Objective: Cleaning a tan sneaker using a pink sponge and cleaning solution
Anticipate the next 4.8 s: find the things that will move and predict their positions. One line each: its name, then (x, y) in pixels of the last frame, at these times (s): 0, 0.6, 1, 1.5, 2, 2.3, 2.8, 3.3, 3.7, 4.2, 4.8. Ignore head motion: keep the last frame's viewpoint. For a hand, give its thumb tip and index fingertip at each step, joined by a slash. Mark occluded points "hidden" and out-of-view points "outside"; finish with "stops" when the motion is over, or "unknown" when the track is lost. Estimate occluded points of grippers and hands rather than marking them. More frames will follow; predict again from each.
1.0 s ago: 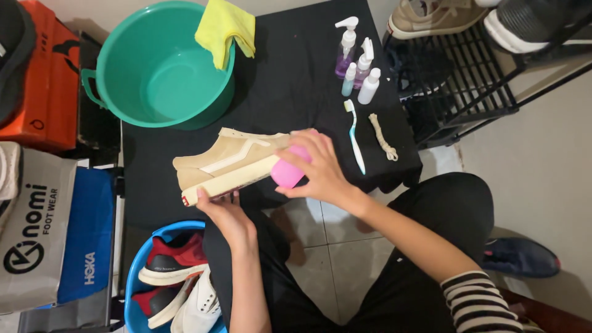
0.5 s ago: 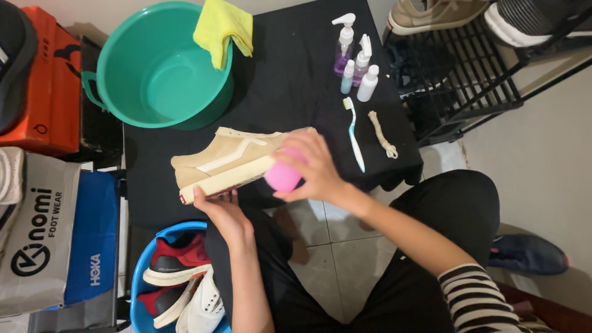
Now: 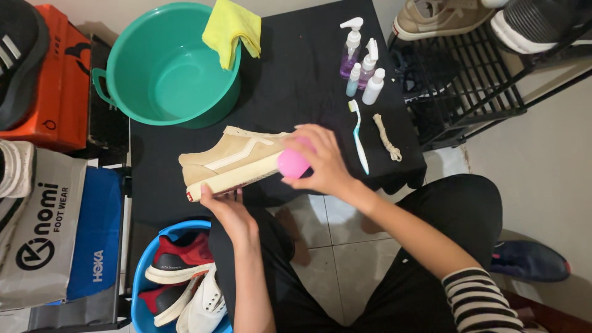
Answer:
tan sneaker with white stripe: (246, 160) (246, 161) (247, 162) (245, 161) (251, 155) (247, 156) (249, 154) (248, 156) (246, 155) (257, 155) (261, 158)
pink scrubbing sponge: (295, 159) (288, 156) (307, 142) (310, 118) (322, 119) (307, 140) (312, 144) (307, 149) (305, 146) (316, 143) (310, 151)
left hand: (194, 180)/(206, 178) (198, 177)/(204, 176) (194, 180)/(200, 181) (207, 180)/(201, 188) (215, 179)/(203, 178) (217, 175)/(198, 173) (215, 174)/(198, 170) (214, 175)/(198, 171) (213, 176)/(197, 171) (228, 179)/(201, 167) (232, 184)/(203, 168)
right hand: (278, 183)/(282, 143) (274, 178)/(276, 141) (295, 161)/(297, 126) (301, 123)/(303, 105) (315, 122)/(315, 105) (295, 156)/(296, 122) (297, 160)/(302, 126) (291, 168)/(296, 132) (288, 165)/(295, 127) (300, 161)/(307, 131) (299, 173)/(298, 135)

